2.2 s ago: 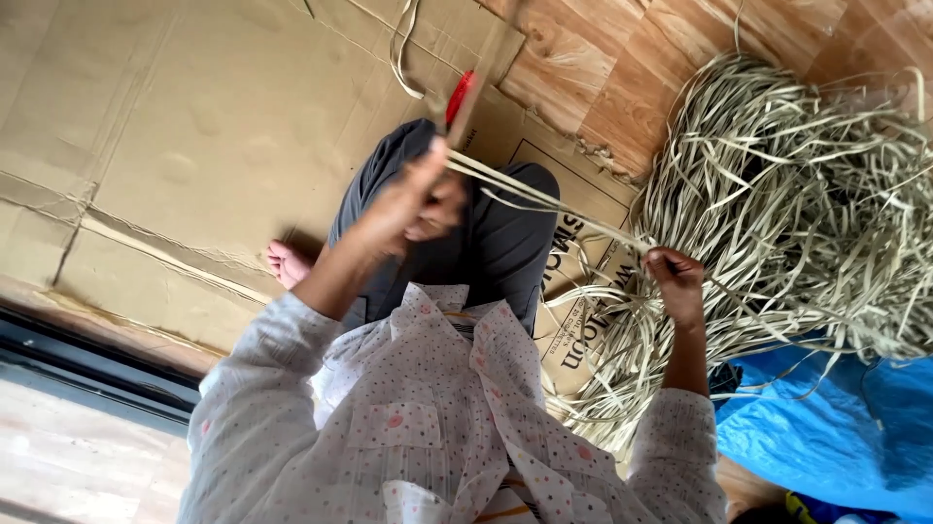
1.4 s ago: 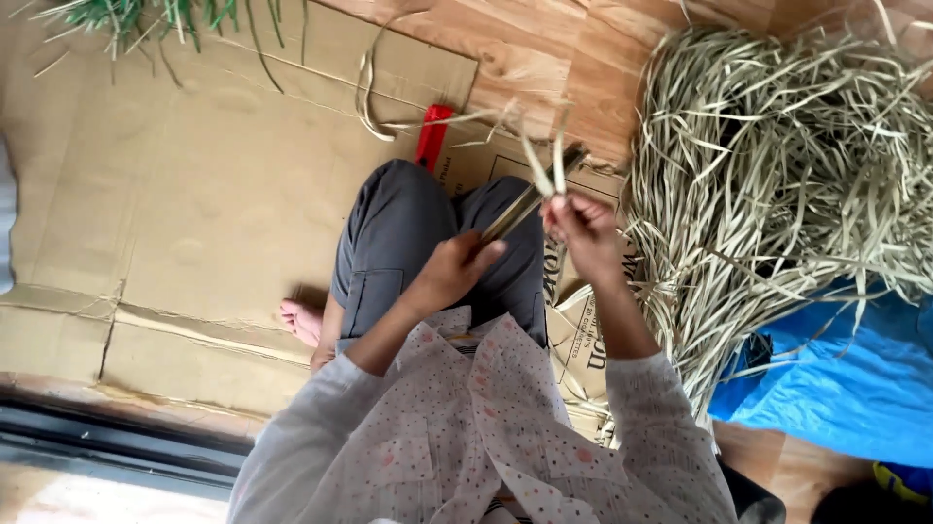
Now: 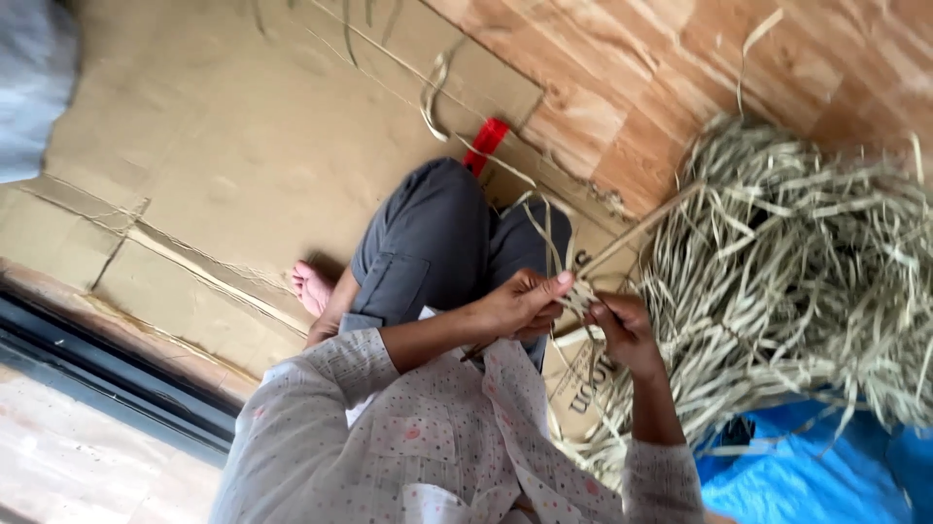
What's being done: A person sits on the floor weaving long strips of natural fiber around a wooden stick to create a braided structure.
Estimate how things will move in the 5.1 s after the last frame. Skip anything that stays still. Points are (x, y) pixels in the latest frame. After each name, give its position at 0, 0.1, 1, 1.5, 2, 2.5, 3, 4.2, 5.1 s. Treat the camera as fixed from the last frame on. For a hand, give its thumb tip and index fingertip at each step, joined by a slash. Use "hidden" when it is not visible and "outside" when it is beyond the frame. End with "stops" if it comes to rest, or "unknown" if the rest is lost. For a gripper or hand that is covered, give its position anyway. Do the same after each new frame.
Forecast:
flat wooden stick: (586, 269) (574, 256) (523, 251) (550, 227) (528, 238) (516, 249) (504, 256) (414, 130) (319, 108)
small bunch of pale fiber strips: (577, 294) (568, 283) (571, 229) (537, 226) (512, 238) (497, 247) (515, 260) (533, 185) (680, 255)
left hand: (564, 270)/(524, 316) (556, 262)/(515, 309) (516, 251)/(520, 279) (547, 239)/(543, 265) (523, 262)/(513, 283) (513, 276)/(501, 295) (499, 262)/(487, 304) (407, 112)/(404, 160) (329, 113)/(309, 123)
right hand: (595, 295)/(594, 328) (605, 295)/(601, 327) (596, 243)/(588, 267) (552, 244)/(547, 269) (531, 268)/(521, 263) (527, 272)/(522, 269) (565, 262)/(558, 261) (651, 254)/(646, 255) (725, 258)/(713, 258)

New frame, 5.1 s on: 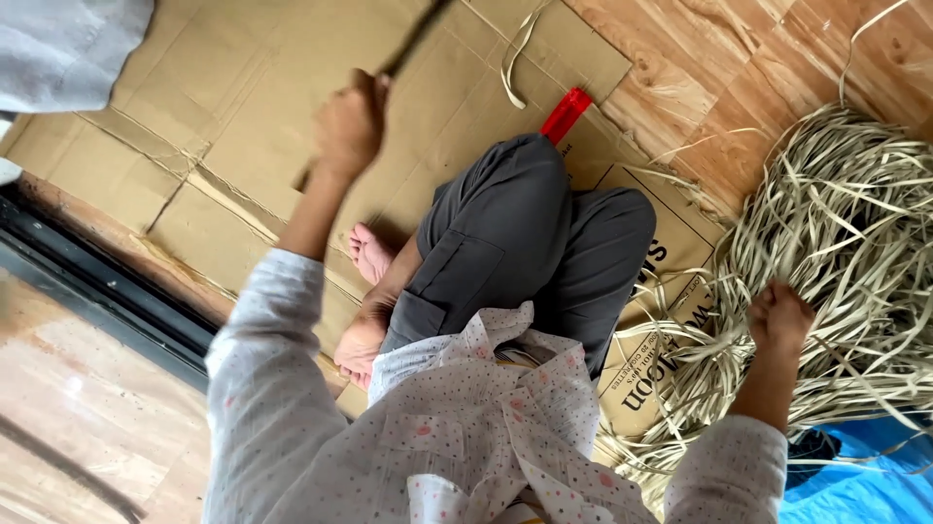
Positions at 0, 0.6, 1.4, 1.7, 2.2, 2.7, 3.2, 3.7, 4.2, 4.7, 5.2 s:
flat wooden stick: (382, 80) (618, 195) (624, 241) (610, 223) (590, 199) (545, 161) (516, 149) (483, 129) (378, 123) (571, 246) (612, 239)
small bunch of pale fiber strips: (736, 269) (609, 193) (598, 240) (604, 253) (611, 249) (604, 228) (601, 220) (596, 214) (672, 260) (627, 223) (607, 246)
left hand: (393, 86)/(370, 96) (607, 212)/(576, 245) (603, 248)/(567, 284) (592, 230)/(558, 269) (569, 209)/(540, 249) (533, 161)/(506, 205) (507, 140)/(484, 183) (468, 113)/(457, 163) (374, 94)/(390, 140) (565, 254)/(537, 282) (599, 238)/(571, 273)
right hand: (787, 277)/(773, 276) (615, 213)/(602, 232) (623, 261)/(624, 292) (638, 266)/(635, 291) (671, 278)/(663, 300) (691, 282)/(682, 294) (699, 293)/(696, 288) (721, 302)/(718, 300) (728, 332)/(719, 336) (634, 237)/(620, 242) (614, 262)/(606, 275)

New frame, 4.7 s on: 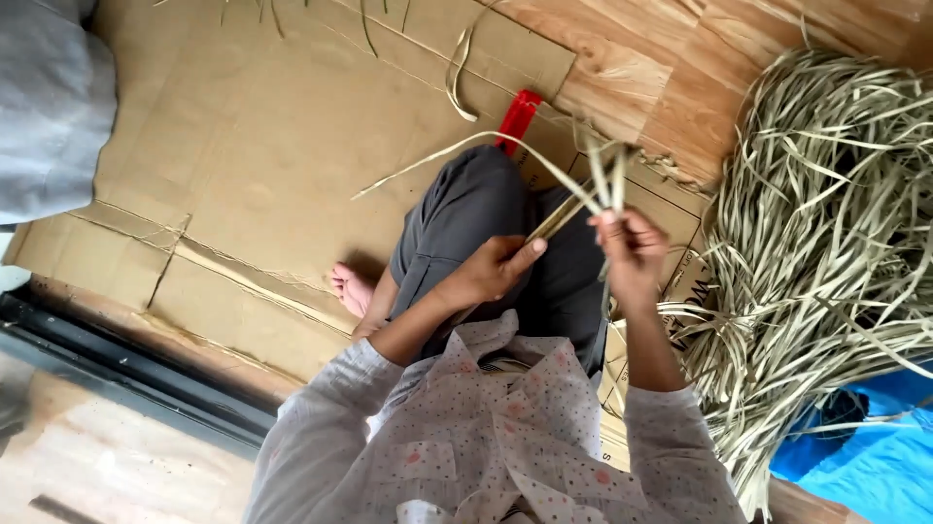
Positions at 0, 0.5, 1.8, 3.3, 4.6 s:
flat wooden stick: (547, 230) (579, 216) (369, 168) (534, 228) (462, 154)
small bunch of pale fiber strips: (601, 196) (580, 224) (538, 213) (528, 214) (599, 194)
left hand: (542, 239)/(521, 272) (567, 218)/(546, 257) (349, 162)/(359, 212) (528, 246)/(538, 270) (449, 146)/(446, 200)
right hand: (610, 209)/(597, 217) (593, 239)/(588, 253) (653, 240)/(651, 237) (542, 250)/(542, 249) (688, 255)/(683, 258)

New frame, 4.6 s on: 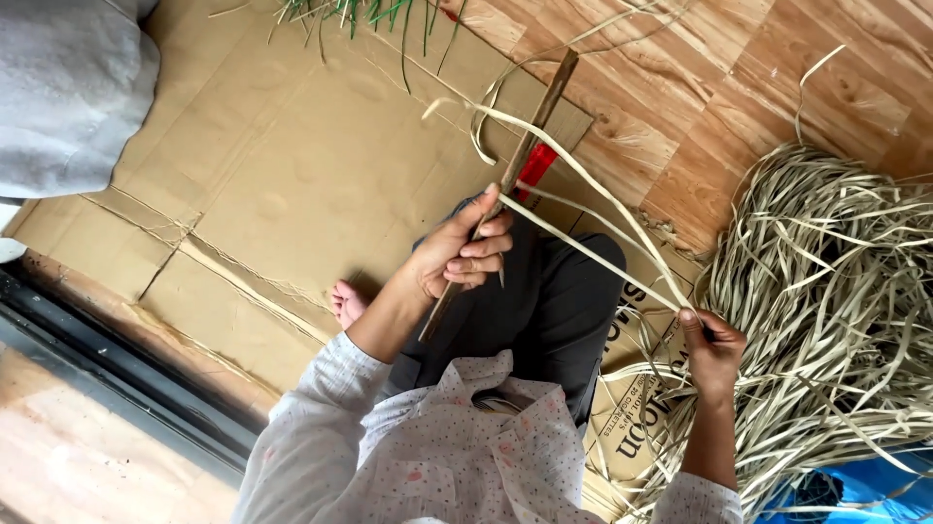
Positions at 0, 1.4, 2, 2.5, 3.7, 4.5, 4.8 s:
flat wooden stick: (501, 191) (562, 282) (599, 283) (558, 265) (542, 329) (578, 265) (557, 250)
small bunch of pale fiber strips: (612, 245) (630, 267) (569, 280) (595, 299) (728, 249) (579, 297) (581, 291)
left hand: (492, 182)/(480, 229) (560, 293)/(528, 317) (580, 295)/(548, 322) (536, 269)/(510, 313) (536, 328)/(509, 352) (555, 272)/(525, 311) (536, 258)/(506, 303)
right hand: (684, 312)/(680, 314) (645, 272)/(624, 284) (579, 302)/(585, 335) (641, 307)/(633, 329) (725, 260)/(713, 264) (633, 306)/(625, 329) (659, 307)/(651, 331)

